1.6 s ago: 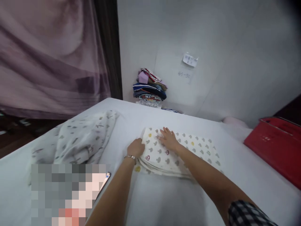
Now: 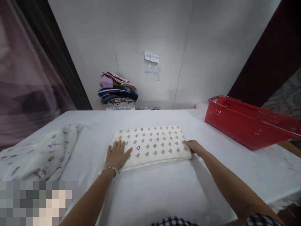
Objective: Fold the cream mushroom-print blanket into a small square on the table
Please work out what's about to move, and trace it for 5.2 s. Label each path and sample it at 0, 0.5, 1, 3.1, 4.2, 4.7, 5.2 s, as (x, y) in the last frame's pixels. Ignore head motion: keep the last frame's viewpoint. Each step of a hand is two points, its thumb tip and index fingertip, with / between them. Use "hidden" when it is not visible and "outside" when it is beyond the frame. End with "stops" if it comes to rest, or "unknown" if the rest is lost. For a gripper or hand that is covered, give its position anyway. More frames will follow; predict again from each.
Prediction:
left hand: (130, 150)/(124, 142) (130, 150)/(124, 142) (130, 149)/(124, 142) (120, 130)/(114, 134) (122, 152)/(120, 144) (102, 163)/(104, 158) (105, 173)/(103, 171)
right hand: (183, 141)/(184, 145) (183, 144)/(186, 147) (185, 151)/(189, 153) (175, 126)/(178, 126) (174, 143)/(175, 137) (171, 150)/(169, 143) (118, 174)/(116, 168)

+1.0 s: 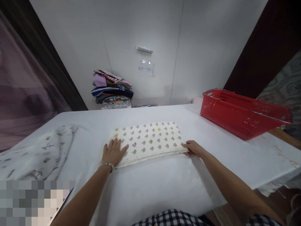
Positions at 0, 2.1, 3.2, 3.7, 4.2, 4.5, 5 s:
left hand: (126, 146)/(120, 140) (115, 129)/(110, 132) (119, 150)/(116, 142) (99, 161)/(100, 157) (102, 171)/(101, 168) (101, 172)/(100, 172) (107, 168)/(108, 171)
right hand: (180, 145)/(184, 147) (170, 122)/(174, 121) (170, 138)/(171, 132) (167, 145)/(165, 138) (115, 170)/(113, 165) (110, 165)/(110, 166) (111, 164)/(111, 165)

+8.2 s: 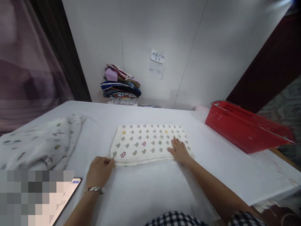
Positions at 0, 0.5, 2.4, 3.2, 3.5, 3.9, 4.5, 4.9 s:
cream mushroom-print blanket: (151, 143) (152, 143) (156, 143) (158, 144) (158, 145) (157, 147) (155, 149) (154, 148)
left hand: (112, 160)/(111, 165) (111, 160)/(109, 162) (115, 149)/(108, 144) (109, 151)/(112, 153) (113, 153)/(112, 153) (119, 157)/(116, 153) (116, 160)/(116, 159) (113, 161)/(112, 161)
right hand: (169, 148)/(171, 140) (177, 138)/(179, 134) (135, 150)/(136, 141) (119, 167)/(120, 156) (124, 154)/(122, 154) (130, 150)/(130, 149) (126, 155)/(127, 153) (119, 163)/(119, 163)

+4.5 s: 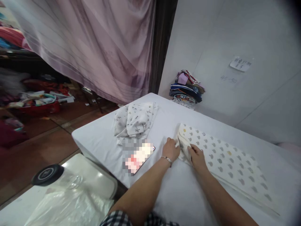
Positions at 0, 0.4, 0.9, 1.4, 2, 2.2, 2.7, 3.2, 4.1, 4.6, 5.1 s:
cream mushroom-print blanket: (220, 160) (218, 159) (220, 158) (215, 154) stops
left hand: (177, 147)/(176, 145) (174, 146)/(172, 145) (176, 144)/(172, 140) (174, 143)/(172, 137) (175, 142)/(173, 136) (175, 142)/(173, 136) (175, 140)/(173, 134) (175, 139)/(170, 136) (271, 201)/(261, 202) (274, 212)/(272, 209) (258, 195)/(262, 190)
right hand: (188, 148)/(186, 146) (179, 151)/(177, 150) (177, 155)/(176, 151) (226, 180)/(220, 172) (283, 203)/(278, 202) (269, 193)/(274, 201) (267, 192)/(271, 192) (286, 203)/(271, 194) (283, 209)/(279, 196) (281, 216)/(276, 197) (290, 214)/(280, 196)

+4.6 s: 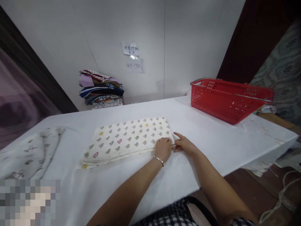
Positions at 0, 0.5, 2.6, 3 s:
cream mushroom-print blanket: (129, 139) (129, 140) (139, 138) (143, 138)
left hand: (171, 144)/(172, 143) (163, 142)/(166, 136) (118, 140)/(114, 138) (107, 141)/(101, 138)
right hand: (174, 143)/(174, 133) (175, 139)/(174, 131) (163, 124)/(167, 125) (165, 123)/(169, 124)

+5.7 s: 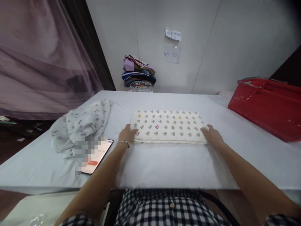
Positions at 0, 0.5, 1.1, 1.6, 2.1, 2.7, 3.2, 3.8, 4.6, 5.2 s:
left hand: (136, 129)/(130, 127) (150, 134)/(148, 131) (159, 142)/(159, 138) (157, 140)/(156, 141) (157, 142)/(156, 141) stops
right hand: (202, 129)/(208, 126) (191, 134)/(189, 131) (180, 140)/(176, 140) (179, 141)/(177, 142) (179, 142)/(176, 141) (179, 140)/(176, 139) (178, 142)/(175, 142) (178, 141)/(175, 142) (182, 141)/(176, 138) (188, 141)/(181, 139)

